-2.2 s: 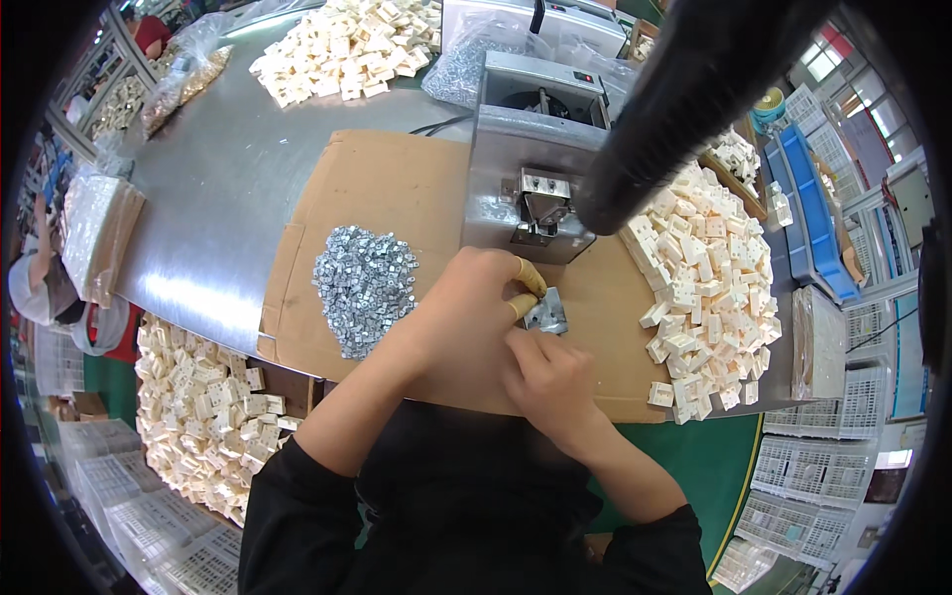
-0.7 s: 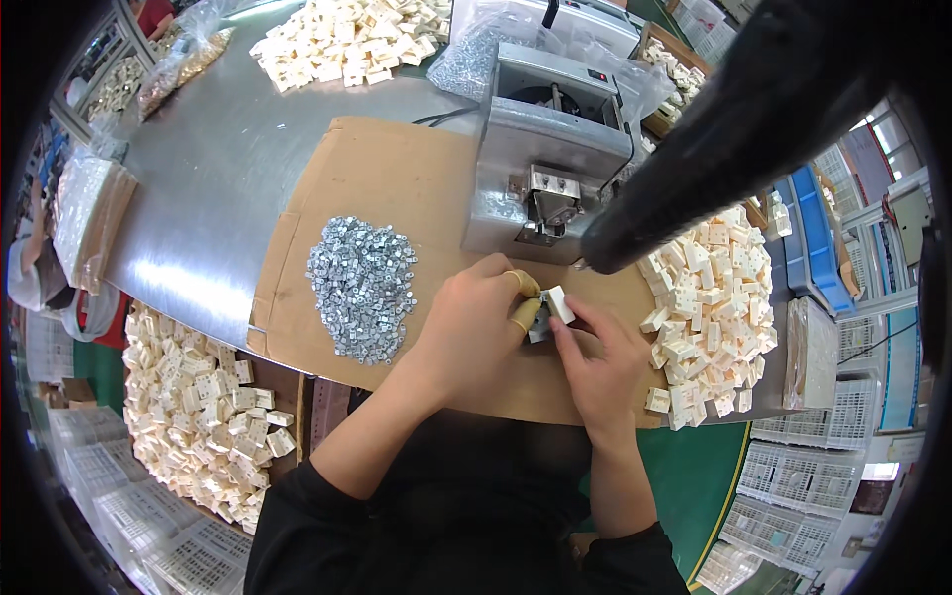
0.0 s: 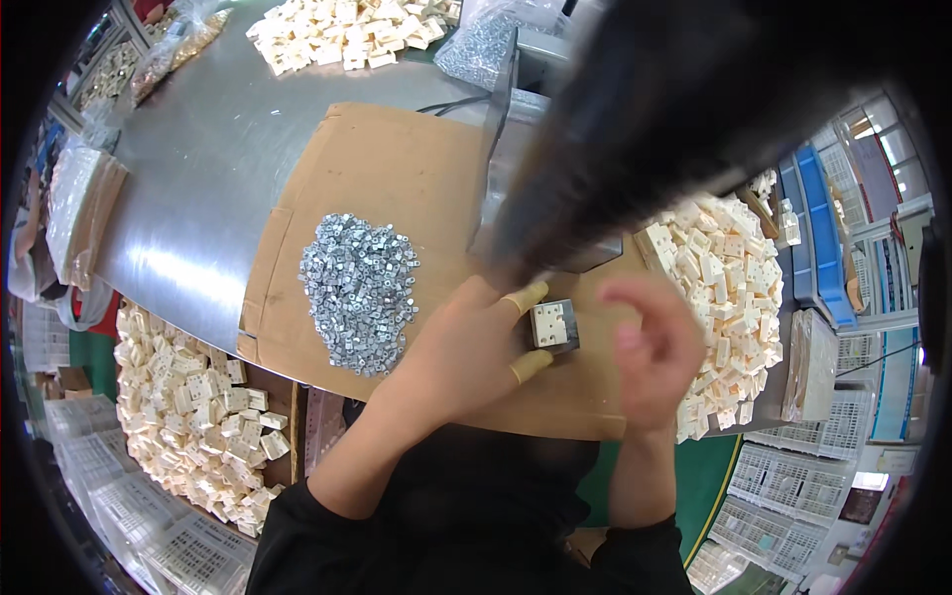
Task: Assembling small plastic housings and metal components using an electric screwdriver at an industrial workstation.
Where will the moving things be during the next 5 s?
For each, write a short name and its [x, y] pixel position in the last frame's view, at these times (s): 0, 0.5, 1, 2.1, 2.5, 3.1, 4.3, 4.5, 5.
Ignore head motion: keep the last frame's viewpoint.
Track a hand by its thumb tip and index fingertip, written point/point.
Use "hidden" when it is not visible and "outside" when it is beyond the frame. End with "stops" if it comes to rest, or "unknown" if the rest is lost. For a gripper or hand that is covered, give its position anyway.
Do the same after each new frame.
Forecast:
black electric screwdriver: [669, 112] [737, 125] [751, 306] [741, 292] [740, 288] [740, 299] [724, 227] [715, 217] [621, 112]
left hand: [537, 344]/[541, 290] [554, 345]/[541, 307] [544, 347]/[541, 303] [551, 348]/[556, 303] [547, 349]/[555, 303] [554, 351]/[549, 299] [554, 335]/[531, 312] [552, 330]/[527, 316] [539, 341]/[520, 300]
right hand: [589, 345]/[606, 281] [744, 96]/[703, 15] [805, 387]/[797, 214] [793, 372]/[770, 205] [791, 368]/[772, 202] [778, 395]/[767, 209] [704, 311]/[631, 168] [695, 291]/[623, 157] [775, 331]/[768, 249]

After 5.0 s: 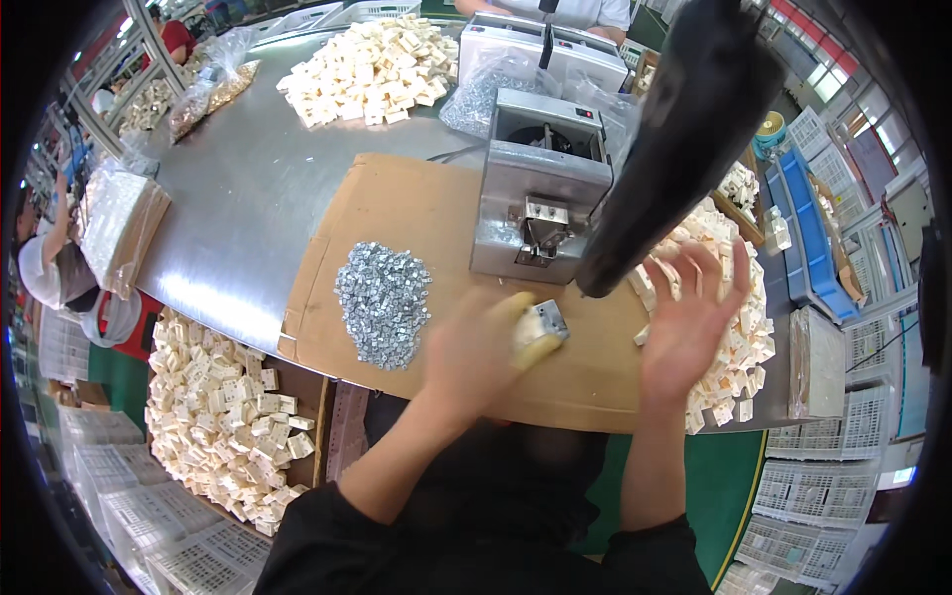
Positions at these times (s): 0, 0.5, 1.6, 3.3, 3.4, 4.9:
left hand: [534, 340]/[517, 305] [250, 406]/[233, 390] [398, 296]/[407, 286] [517, 313]/[517, 300] [517, 313]/[517, 300] [538, 330]/[539, 318]
right hand: [730, 304]/[722, 240] [516, 466]/[503, 462] outside outside outside [707, 315]/[694, 319]

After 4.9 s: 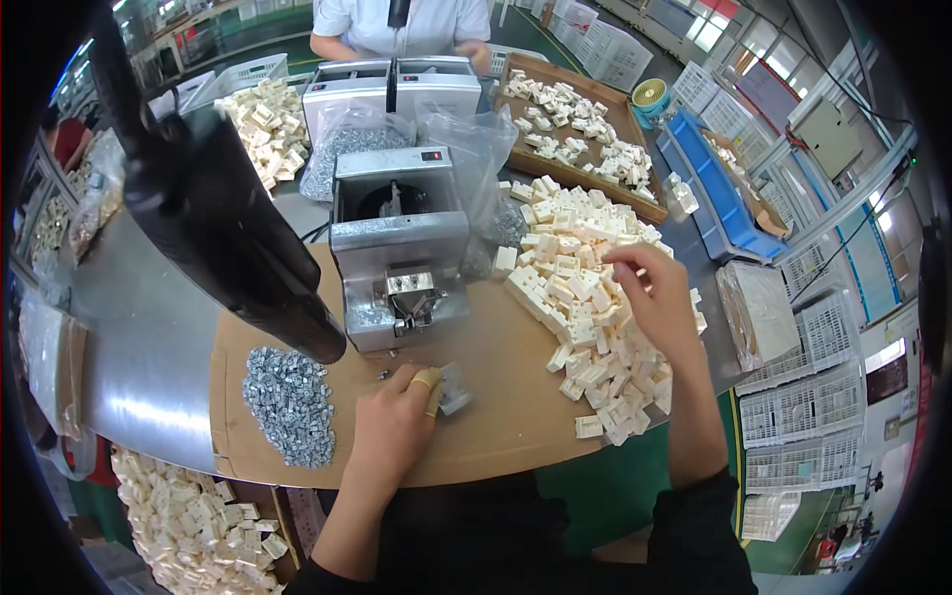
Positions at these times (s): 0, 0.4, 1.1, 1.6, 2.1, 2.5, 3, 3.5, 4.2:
black electric screwdriver: [231, 238] [231, 238] [231, 238] [231, 238] [231, 238] [231, 238] [231, 238] [231, 238] [326, 186]
white plastic housing: hidden hidden hidden [631, 238] [542, 360] [472, 367] [458, 381] [466, 378] [448, 387]
left hand: [437, 389]/[435, 378] [436, 384]/[433, 375] [424, 390]/[423, 379] [440, 387]/[437, 378] [446, 379]/[441, 370] [445, 385]/[439, 375] [443, 384]/[438, 376] [445, 387]/[440, 375] [466, 415]/[439, 359]

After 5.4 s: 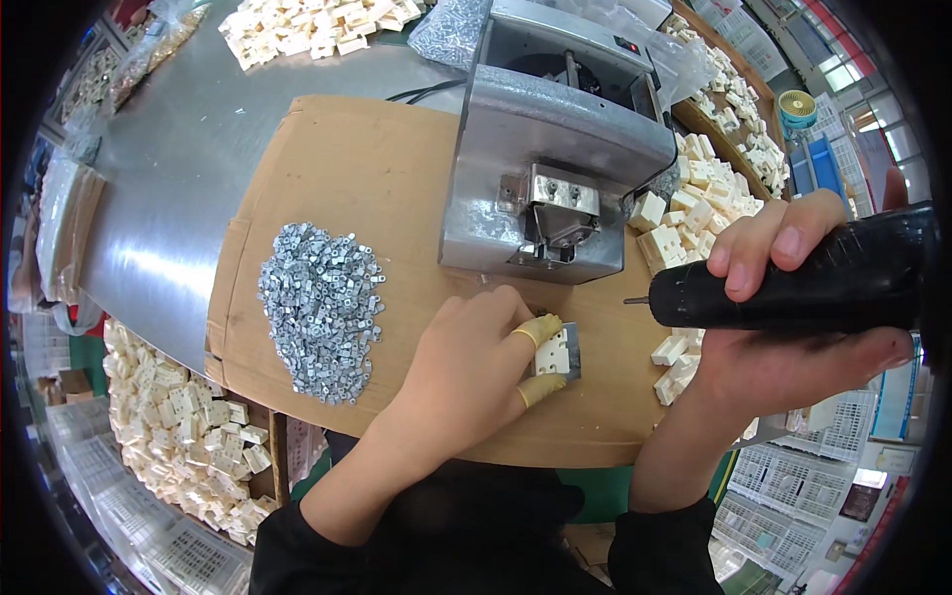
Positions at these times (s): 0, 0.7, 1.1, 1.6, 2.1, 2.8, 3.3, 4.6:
black electric screwdriver: [803, 278] [786, 277] [827, 269] stops
white plastic housing: [552, 353] [556, 353] [568, 356] [588, 343] [594, 337] [587, 334] hidden [571, 340]
left hand: [543, 376]/[553, 328] [537, 380]/[548, 318] [556, 373]/[562, 321] [536, 365]/[545, 326] [526, 365]/[544, 347] [556, 343]/[550, 321] [550, 335]/[546, 319] [540, 334]/[539, 319]
right hand: [902, 389]/[858, 145] [896, 379]/[848, 153] [587, 396]/[578, 345] [578, 375]/[599, 346] [598, 358]/[615, 342] [585, 357]/[603, 330] unknown

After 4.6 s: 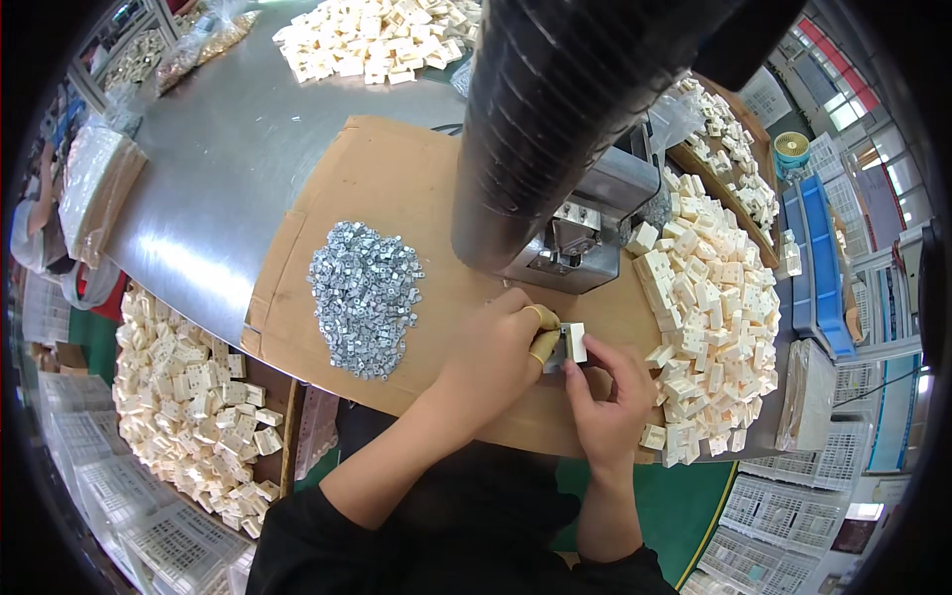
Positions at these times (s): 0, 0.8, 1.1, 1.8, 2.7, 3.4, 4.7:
black electric screwdriver: [565, 104] [565, 104] [775, 183] [744, 211] [738, 329] [739, 313] [828, 300]
white plastic housing: [574, 342] [560, 343] stops
left hand: [548, 335]/[548, 322] [565, 362]/[558, 320] [559, 362]/[559, 319] [552, 364]/[561, 324] [558, 367]/[548, 328] [540, 357]/[541, 336] [557, 374]/[555, 324]
right hand: [569, 368]/[586, 341] [738, 320]/[774, 158] [823, 113]/[751, 48] [821, 261]/[753, 122] [786, 401]/[776, 247] [783, 390]/[747, 220] [786, 365]/[776, 294]

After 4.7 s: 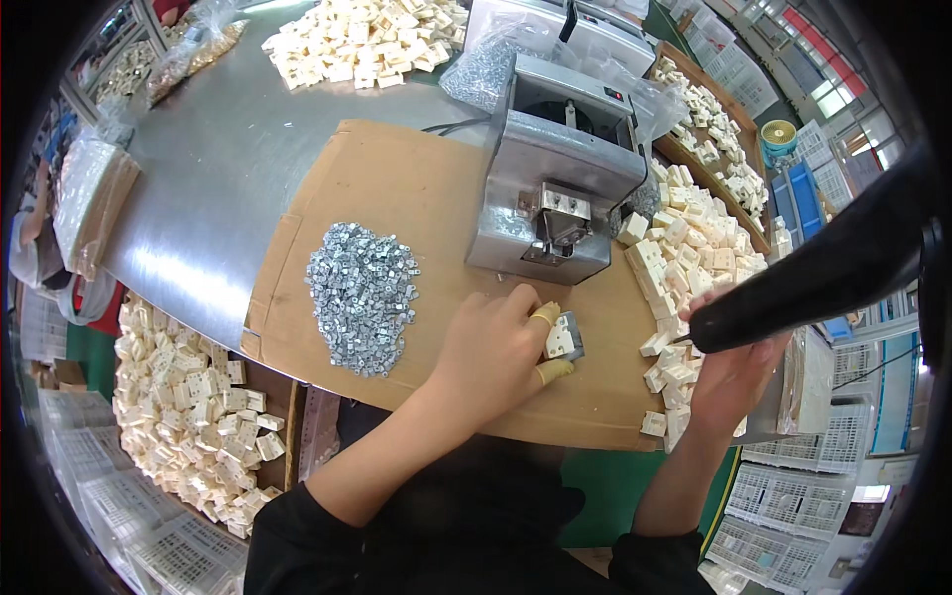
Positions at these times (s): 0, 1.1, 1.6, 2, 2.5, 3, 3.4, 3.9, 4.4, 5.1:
white plastic housing: [559, 338] [481, 393] [314, 400] [231, 409] hidden hidden hidden hidden hidden hidden
white plastic housing: hidden hidden hidden hidden hidden hidden hidden hidden [637, 314] [578, 324]
left hand: [556, 364]/[551, 315] [477, 420]/[450, 369] [317, 422]/[303, 416] [232, 421]/[221, 411] [266, 340]/[260, 319] [305, 285]/[304, 276] [299, 281]/[297, 275] [538, 323]/[533, 307] [543, 328]/[543, 315] [541, 328]/[542, 317]
right hand: [781, 340]/[767, 274] [486, 388]/[483, 380] [418, 427]/[398, 393] [451, 447]/[434, 433] [487, 476]/[469, 463] [524, 480]/[514, 463] [607, 442]/[600, 425] [667, 214]/[671, 201] [642, 315]/[635, 297] [574, 337]/[586, 312]

